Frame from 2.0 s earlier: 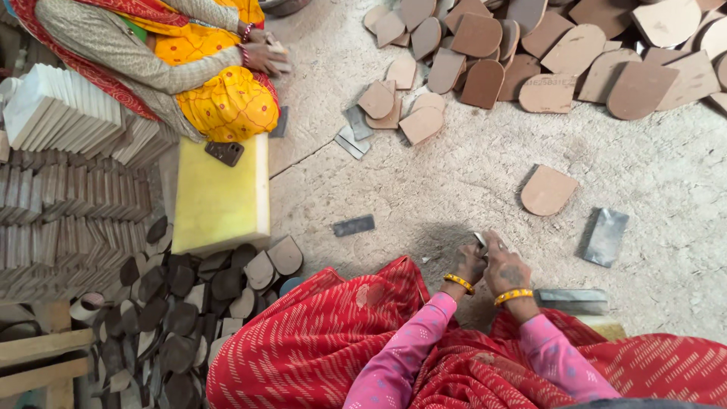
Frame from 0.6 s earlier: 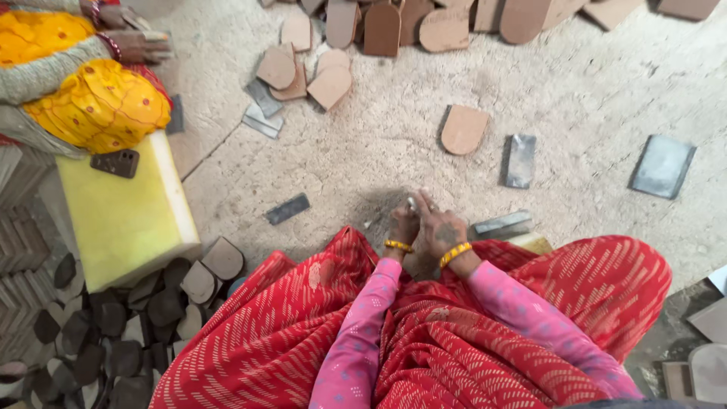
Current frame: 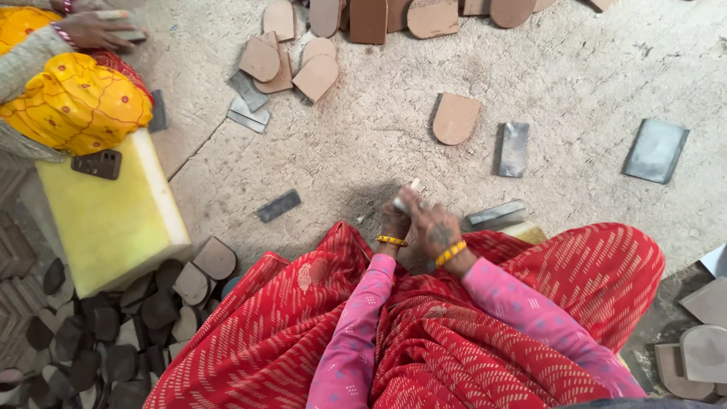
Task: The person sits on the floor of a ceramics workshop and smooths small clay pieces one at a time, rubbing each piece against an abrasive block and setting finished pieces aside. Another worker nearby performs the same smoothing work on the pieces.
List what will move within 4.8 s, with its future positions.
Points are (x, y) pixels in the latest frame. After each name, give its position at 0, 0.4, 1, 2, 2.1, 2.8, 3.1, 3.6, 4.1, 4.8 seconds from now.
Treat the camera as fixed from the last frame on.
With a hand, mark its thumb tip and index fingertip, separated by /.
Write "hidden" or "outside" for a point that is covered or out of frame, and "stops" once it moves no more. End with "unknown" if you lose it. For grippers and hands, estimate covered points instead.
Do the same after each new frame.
small grey sandpaper piece: (402, 203) (400, 207) (392, 205) (390, 205) (394, 205) (407, 182) (400, 201) (401, 193) (410, 175) (402, 200)
right hand: (424, 214)/(406, 189) (416, 219)/(403, 190) (416, 226)/(398, 194) (412, 224)/(398, 188) (412, 228)/(403, 189) (424, 200)/(410, 168) (420, 209)/(404, 179) (420, 201)/(403, 175) (424, 196)/(410, 170) (424, 204)/(405, 175)

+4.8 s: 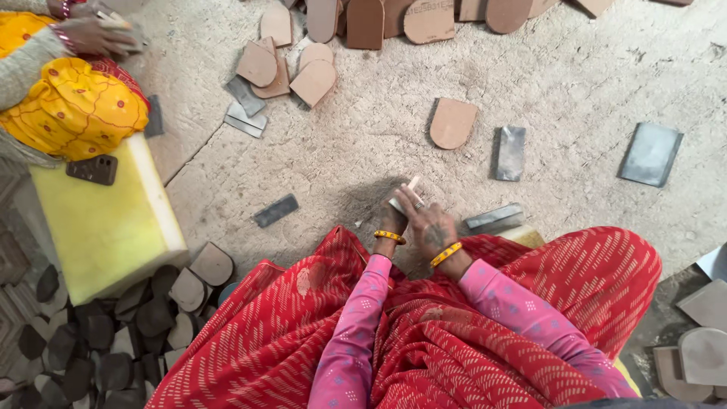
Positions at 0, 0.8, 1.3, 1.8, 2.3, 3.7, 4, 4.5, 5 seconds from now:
arch-shaped clay tile: (410, 189) (411, 187) (408, 190) (405, 199) (403, 192) (399, 202) (402, 195) stops
small grey sandpaper piece: (400, 203) (395, 204) (398, 201) (404, 181) (406, 178) (399, 187) (402, 181) (402, 174) (403, 175)
left hand: (411, 195)/(409, 193) (412, 196)/(412, 193) (406, 196)/(409, 186) (401, 204)/(405, 186) (406, 203)/(407, 187) (403, 203)/(405, 192) (399, 202)/(401, 188) (398, 194)/(402, 178) (404, 194)/(406, 179)
right hand: (423, 207)/(403, 178) (419, 209)/(401, 180) (419, 208)/(402, 179) (421, 200)/(409, 175) (418, 191)/(403, 170) (410, 209)/(408, 180) (410, 196)/(403, 169) (412, 194)/(405, 166) (418, 186)/(403, 164)

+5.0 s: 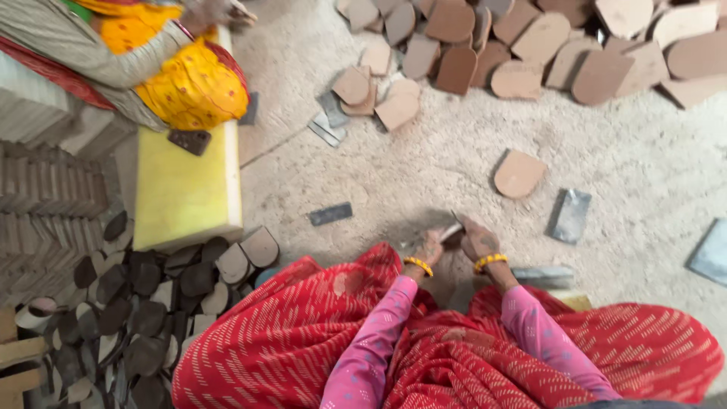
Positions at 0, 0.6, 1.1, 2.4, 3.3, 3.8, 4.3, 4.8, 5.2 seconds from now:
arch-shaped clay tile: (450, 233) (446, 233) (443, 236) (444, 229) (432, 247) (430, 253) (439, 252) (454, 250) (446, 257)
small grey sandpaper piece: (456, 217) (449, 215) (447, 225) (453, 209) (434, 232) (444, 232) (451, 228) (469, 234) (456, 232)
left hand: (451, 236)/(457, 222) (449, 237)/(456, 223) (449, 233)/(450, 228) (454, 232)/(452, 213) (431, 253)/(431, 246) (438, 261)/(437, 247) (443, 261)/(442, 244) (448, 259)/(452, 240) (451, 264)/(451, 246)
right hand: (467, 231)/(458, 208) (458, 238)/(462, 208) (458, 249)/(459, 218) (462, 230)/(460, 203) (452, 251)/(454, 220) (455, 252)/(458, 223) (463, 251)/(461, 222) (476, 248)/(473, 231) (469, 254)/(466, 226)

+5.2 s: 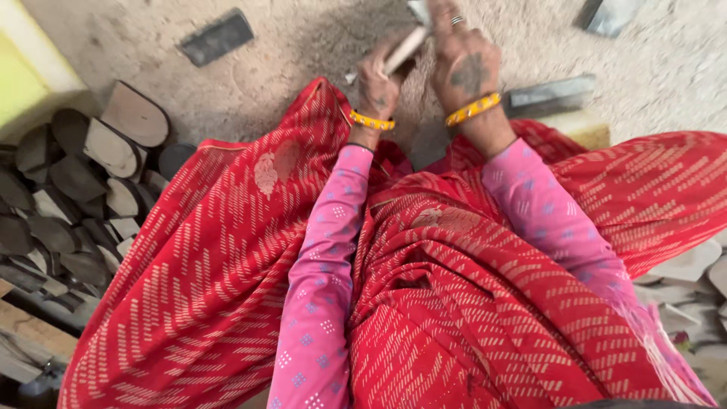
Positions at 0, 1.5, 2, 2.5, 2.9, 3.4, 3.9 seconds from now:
arch-shaped clay tile: (406, 51) (414, 47) (416, 45) (418, 43) (420, 42) (398, 30) (394, 8)
small grey sandpaper piece: (420, 11) hidden hidden hidden (440, 15) outside outside
right hand: (440, 49)/outside (454, 26)/outside unknown

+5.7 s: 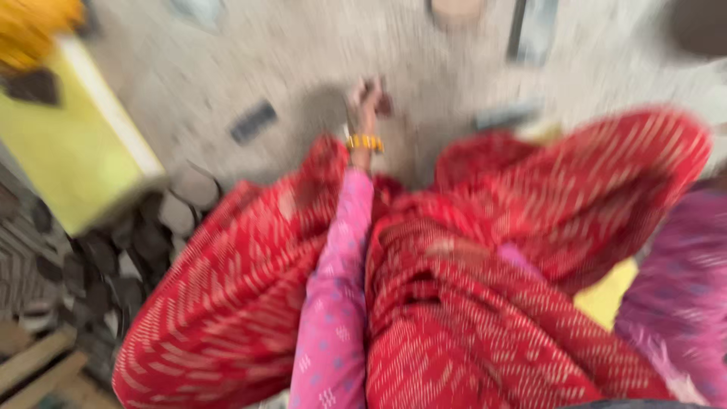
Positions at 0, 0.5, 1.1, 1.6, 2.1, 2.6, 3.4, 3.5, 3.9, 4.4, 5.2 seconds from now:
small grey sandpaper piece: hidden hidden outside outside outside outside outside outside outside outside (407, 14)
arch-shaped tan clay tile: (457, 9) (457, 9) (457, 9) (457, 9) outside outside outside outside outside outside (371, 41)
left hand: (379, 85)/(382, 83) (386, 106)/(388, 106) (389, 86)/(391, 84) (388, 90)/(390, 88) (389, 89)/(391, 86) (388, 88)/(389, 88) (388, 83)/(389, 84) (387, 83)/(389, 84) (388, 84)/(389, 84) (387, 83)/(389, 83) (392, 63)/(382, 43)
right hand: (643, 57)/(653, 58) (669, 124)/(681, 118) (501, 5)/outside outside (453, 7)/outside (455, 8)/outside (449, 11)/outside (450, 11)/outside (448, 11)/outside (440, 22)/outside (421, 27)/outside

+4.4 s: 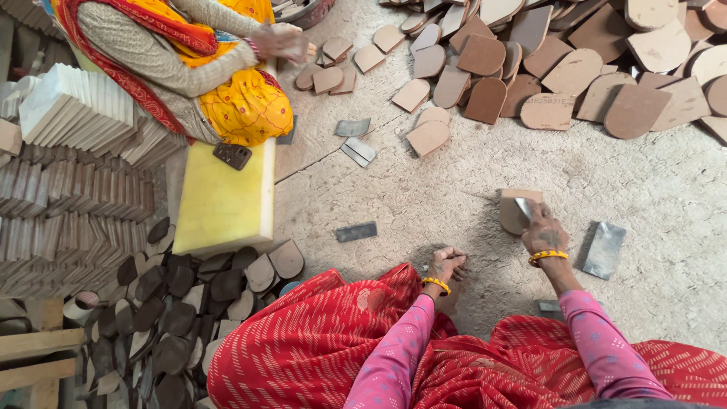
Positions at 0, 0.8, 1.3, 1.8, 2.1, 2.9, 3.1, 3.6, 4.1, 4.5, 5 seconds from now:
small grey sandpaper piece: (524, 207) (501, 214) (497, 217) (495, 220) (496, 216) (484, 224) (485, 224) (474, 236) (475, 241) (486, 222) (491, 234)
arch-shaped tan clay tile: (519, 210) (482, 223) (484, 222) (475, 225) (471, 231) (475, 246) (474, 245) (480, 234) stops
left hand: (467, 253)/(468, 254) (476, 241)/(472, 224) (476, 246)/(472, 226) (476, 237)/(466, 226) (472, 235)/(467, 222) (477, 247)/(477, 234) (477, 247)/(481, 241) (482, 246)/(482, 243) (482, 250)/(484, 243) (482, 257)/(485, 252) (485, 261)/(483, 258)
right hand: (524, 228)/(529, 196) (510, 226)/(501, 195) (493, 230)/(499, 206) (487, 224)/(490, 205) (495, 221)/(502, 213) (485, 234)/(487, 217) (487, 239)/(488, 218) (480, 257)/(477, 231) (483, 257)/(478, 229) (491, 243)/(484, 219) (513, 246)/(506, 228)

